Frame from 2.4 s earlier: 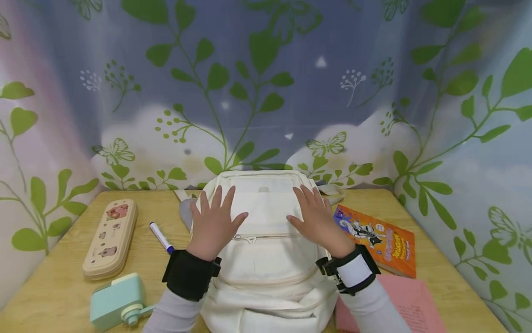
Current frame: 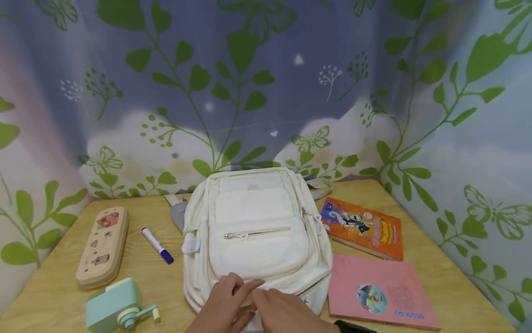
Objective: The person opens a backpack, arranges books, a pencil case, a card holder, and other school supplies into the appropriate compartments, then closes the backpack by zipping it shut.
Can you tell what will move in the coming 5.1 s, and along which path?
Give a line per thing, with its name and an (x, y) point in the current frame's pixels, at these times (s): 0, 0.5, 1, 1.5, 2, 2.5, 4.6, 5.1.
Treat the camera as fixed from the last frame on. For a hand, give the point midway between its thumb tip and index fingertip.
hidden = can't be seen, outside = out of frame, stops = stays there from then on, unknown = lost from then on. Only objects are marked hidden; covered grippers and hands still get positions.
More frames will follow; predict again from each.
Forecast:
left hand: (264, 289) (274, 306) (267, 305) (222, 299) (189, 279) (178, 256) (241, 241) (242, 244)
right hand: (256, 310) (271, 295) (289, 294) (291, 295) (294, 296) (295, 297) unknown

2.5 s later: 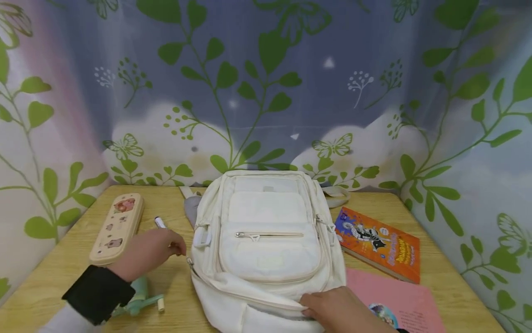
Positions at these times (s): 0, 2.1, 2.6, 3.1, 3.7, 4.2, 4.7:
white backpack: (269, 248) (272, 249) (273, 247) (272, 247) (270, 249) (269, 249) (268, 234)
orange book: (378, 243) hidden (379, 245) (380, 246) (388, 234) (349, 257) (295, 291)
left hand: (188, 250) (253, 242) (253, 245) (253, 248) (252, 244) (253, 230) (254, 206)

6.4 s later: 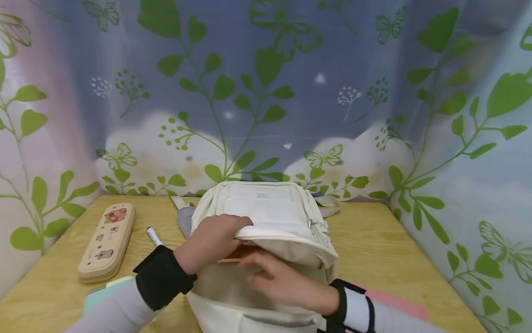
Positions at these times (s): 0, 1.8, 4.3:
orange book: (237, 253) (247, 258) (247, 258)
pink book: (397, 307) (381, 311) (292, 267)
left hand: (245, 232) (253, 247) (240, 235)
right hand: (245, 263) (380, 298) (314, 248)

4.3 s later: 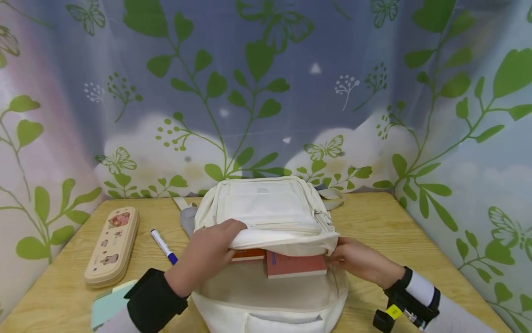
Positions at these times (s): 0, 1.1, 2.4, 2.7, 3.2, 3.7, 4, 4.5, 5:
right hand: (318, 243) (238, 231) unknown

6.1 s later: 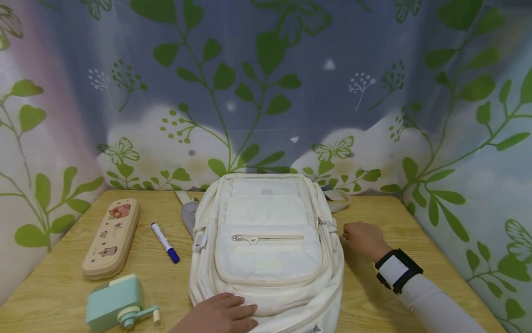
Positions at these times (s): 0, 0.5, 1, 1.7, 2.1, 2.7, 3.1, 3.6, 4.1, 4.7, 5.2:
left hand: (255, 326) (269, 251) (297, 229) stops
right hand: (343, 235) (333, 218) (327, 221) (345, 269) (344, 292) (286, 315) (278, 302) (279, 294) (285, 284) (286, 280) (288, 276)

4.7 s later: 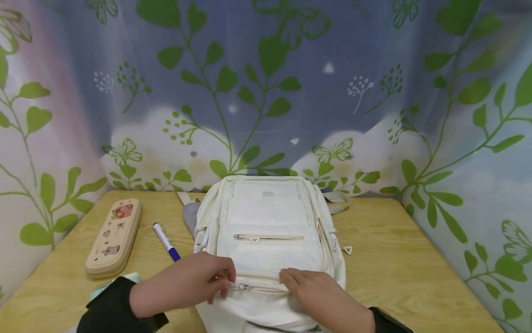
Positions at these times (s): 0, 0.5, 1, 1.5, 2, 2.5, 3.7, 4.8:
mint green crank pencil sharpener: (108, 290) (108, 290) (108, 290) (108, 290) (108, 290) (118, 301) (226, 250) (249, 233)
left hand: (234, 278) (201, 235) (205, 210) (187, 221) (150, 266) (140, 289) (225, 240) (236, 232)
right hand: (285, 279) (288, 275) (290, 278) (288, 278) (291, 266) (300, 214) (295, 180) (297, 196)

